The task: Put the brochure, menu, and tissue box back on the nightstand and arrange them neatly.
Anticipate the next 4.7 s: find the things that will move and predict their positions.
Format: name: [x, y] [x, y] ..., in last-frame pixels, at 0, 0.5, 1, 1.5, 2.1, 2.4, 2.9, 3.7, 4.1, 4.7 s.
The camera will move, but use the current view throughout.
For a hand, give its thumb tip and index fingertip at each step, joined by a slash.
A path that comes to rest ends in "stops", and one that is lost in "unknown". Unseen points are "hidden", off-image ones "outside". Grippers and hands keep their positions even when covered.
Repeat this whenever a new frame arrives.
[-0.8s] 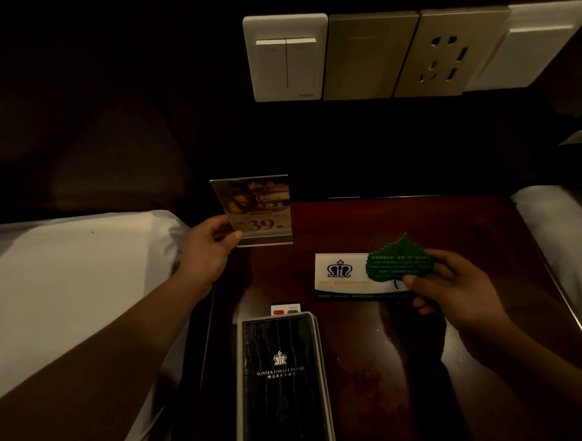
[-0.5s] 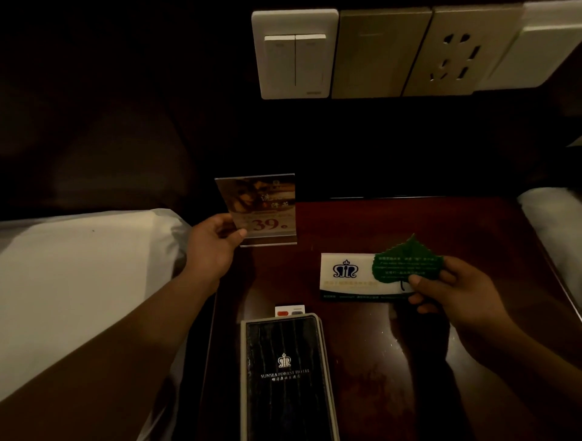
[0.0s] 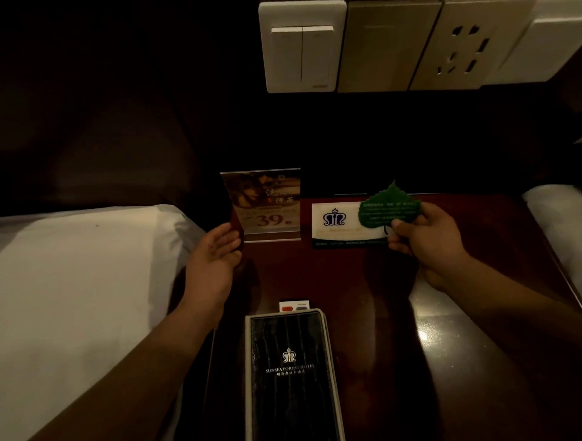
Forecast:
white card with green leaf: [362, 222] [358, 213] stops
black hotel menu folder: [292, 385] [292, 385] [292, 385] [292, 385] [282, 407] [284, 410] [282, 410] [286, 402] [282, 413] [286, 407]
left hand: [234, 254]/[231, 224] [241, 265]/[241, 226] [244, 264]/[242, 224] [228, 267]/[217, 236] [272, 413]/[259, 357] outside/[241, 361] outside/[255, 377] outside/[239, 393] outside/[227, 405] outside/[310, 425]
right hand: [395, 223]/[397, 208] [388, 216]/[394, 203] [388, 221]/[394, 214] [394, 248]/[395, 235] outside/[313, 390] [326, 315]/[327, 293] [292, 304]/[298, 283] [315, 431]/[310, 402] outside/[304, 415] [298, 296]/[289, 298]

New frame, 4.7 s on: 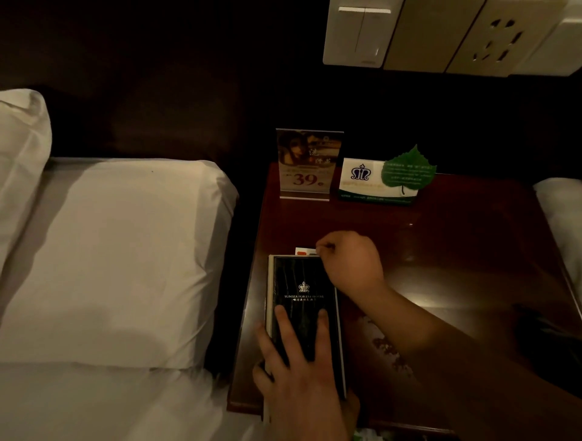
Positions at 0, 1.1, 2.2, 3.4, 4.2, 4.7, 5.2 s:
black hotel menu folder: [305, 332] [301, 332] [308, 308] [305, 306] stops
left hand: outside/[325, 342] [290, 347]/[263, 306] [288, 330]/[266, 284] [290, 329]/[268, 283] [288, 333]/[273, 288] [288, 332]/[272, 288] [290, 330]/[266, 287]
right hand: [325, 243]/[317, 245] [319, 336]/[331, 301] [322, 147]/[319, 104] [412, 196]/[426, 183] [401, 195]/[425, 177] [407, 204]/[432, 185] [402, 260]/[410, 236]

